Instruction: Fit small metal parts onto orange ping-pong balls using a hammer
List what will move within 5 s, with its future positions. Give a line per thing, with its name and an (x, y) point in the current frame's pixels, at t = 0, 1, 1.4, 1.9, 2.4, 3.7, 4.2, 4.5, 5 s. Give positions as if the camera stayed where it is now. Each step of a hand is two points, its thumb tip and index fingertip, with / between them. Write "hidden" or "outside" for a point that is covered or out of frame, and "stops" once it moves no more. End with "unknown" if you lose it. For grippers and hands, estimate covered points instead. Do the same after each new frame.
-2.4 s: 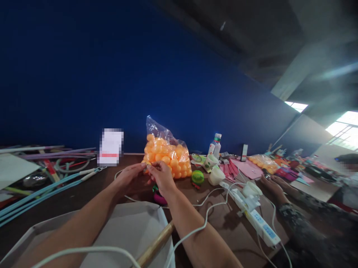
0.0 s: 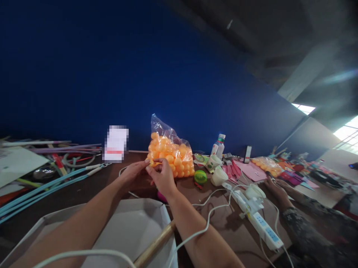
right hand: (148, 167)/(154, 162) (148, 171)/(151, 161) (148, 171)/(151, 162) (147, 172)/(151, 162) (149, 172)/(151, 161) (158, 168)/(158, 166) (170, 189)/(170, 194) (171, 190)/(167, 190) (168, 191)/(166, 191)

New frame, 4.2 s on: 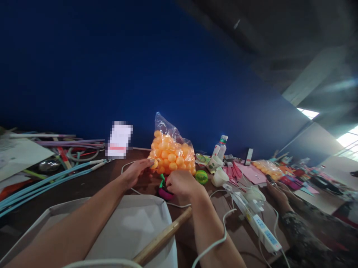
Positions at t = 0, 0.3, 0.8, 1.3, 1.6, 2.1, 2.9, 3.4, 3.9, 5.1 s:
orange ping-pong ball: (154, 164) (155, 164) (154, 163) (149, 158) (150, 158) (154, 161) (153, 157) (151, 157) (153, 158) (156, 161)
small metal fitting: hidden hidden hidden (169, 167) (160, 162) (158, 161) stops
left hand: (154, 162)/(155, 165) (155, 162)/(156, 164) (154, 161)/(155, 164) (146, 155)/(149, 156) (148, 156)/(151, 156) (158, 162)/(160, 161) (151, 157)/(154, 156) (147, 155)/(150, 154) (149, 157)/(152, 155) (155, 159)/(159, 159)
right hand: (172, 187)/(172, 193) (172, 188)/(169, 188) (170, 189)/(168, 189) (168, 171)/(169, 172) (161, 163)/(161, 164) (158, 161)/(159, 164) (160, 159)/(162, 161) stops

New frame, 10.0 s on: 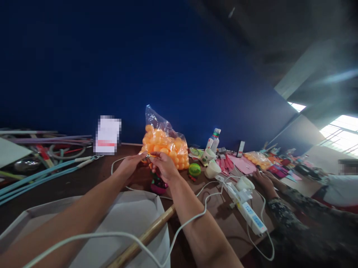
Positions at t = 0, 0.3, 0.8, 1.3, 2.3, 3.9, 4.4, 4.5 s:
wooden-handled hammer: (143, 240) (143, 240) (143, 240) (143, 240) (143, 240) (172, 206) (140, 193) (148, 176)
right hand: (149, 157)/(152, 154) (149, 158)/(151, 154) (149, 158)/(151, 155) (148, 158)/(151, 154) (147, 157)/(151, 155) (128, 240)/(133, 242) (149, 195)/(147, 193) (156, 181)/(155, 177)

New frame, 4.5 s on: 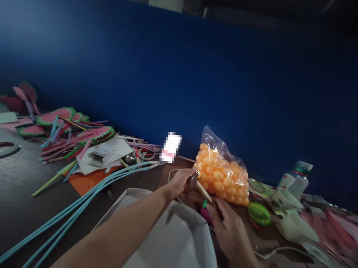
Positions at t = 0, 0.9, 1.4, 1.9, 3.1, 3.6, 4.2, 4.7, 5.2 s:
orange ping-pong ball: (197, 173) (197, 172) (196, 171) (198, 170) (196, 170) (196, 171) (196, 169) (194, 168) (192, 168)
wooden-handled hammer: (209, 199) (212, 194) (212, 195) (212, 195) (210, 194) (211, 195) (211, 194) (209, 199) (179, 254)
left hand: (196, 167)/(197, 174) (198, 168)/(200, 174) (197, 168)/(199, 173) (196, 167)/(198, 172) (195, 166)/(197, 170) (195, 166)/(197, 169) (196, 166)/(197, 170) (193, 164)/(197, 169) (189, 162)/(196, 168)
right hand: (210, 206)/(207, 201) (214, 203)/(212, 200) (213, 202)/(212, 201) (212, 202)/(211, 199) (213, 202)/(211, 199) (214, 201)/(212, 199) (214, 201)/(213, 198) (211, 207)/(208, 200) (188, 266)/(185, 255)

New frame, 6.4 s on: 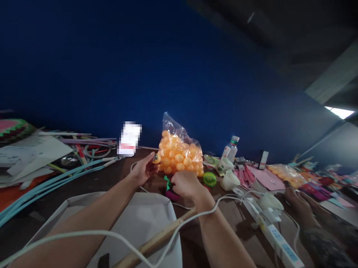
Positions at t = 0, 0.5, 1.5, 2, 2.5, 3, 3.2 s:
right hand: (176, 187)/(175, 188) (177, 189)/(175, 189) (176, 189)/(176, 189) (177, 178)/(177, 180) (175, 178)/(172, 178) (173, 181)/(172, 181) (173, 181)/(173, 182)

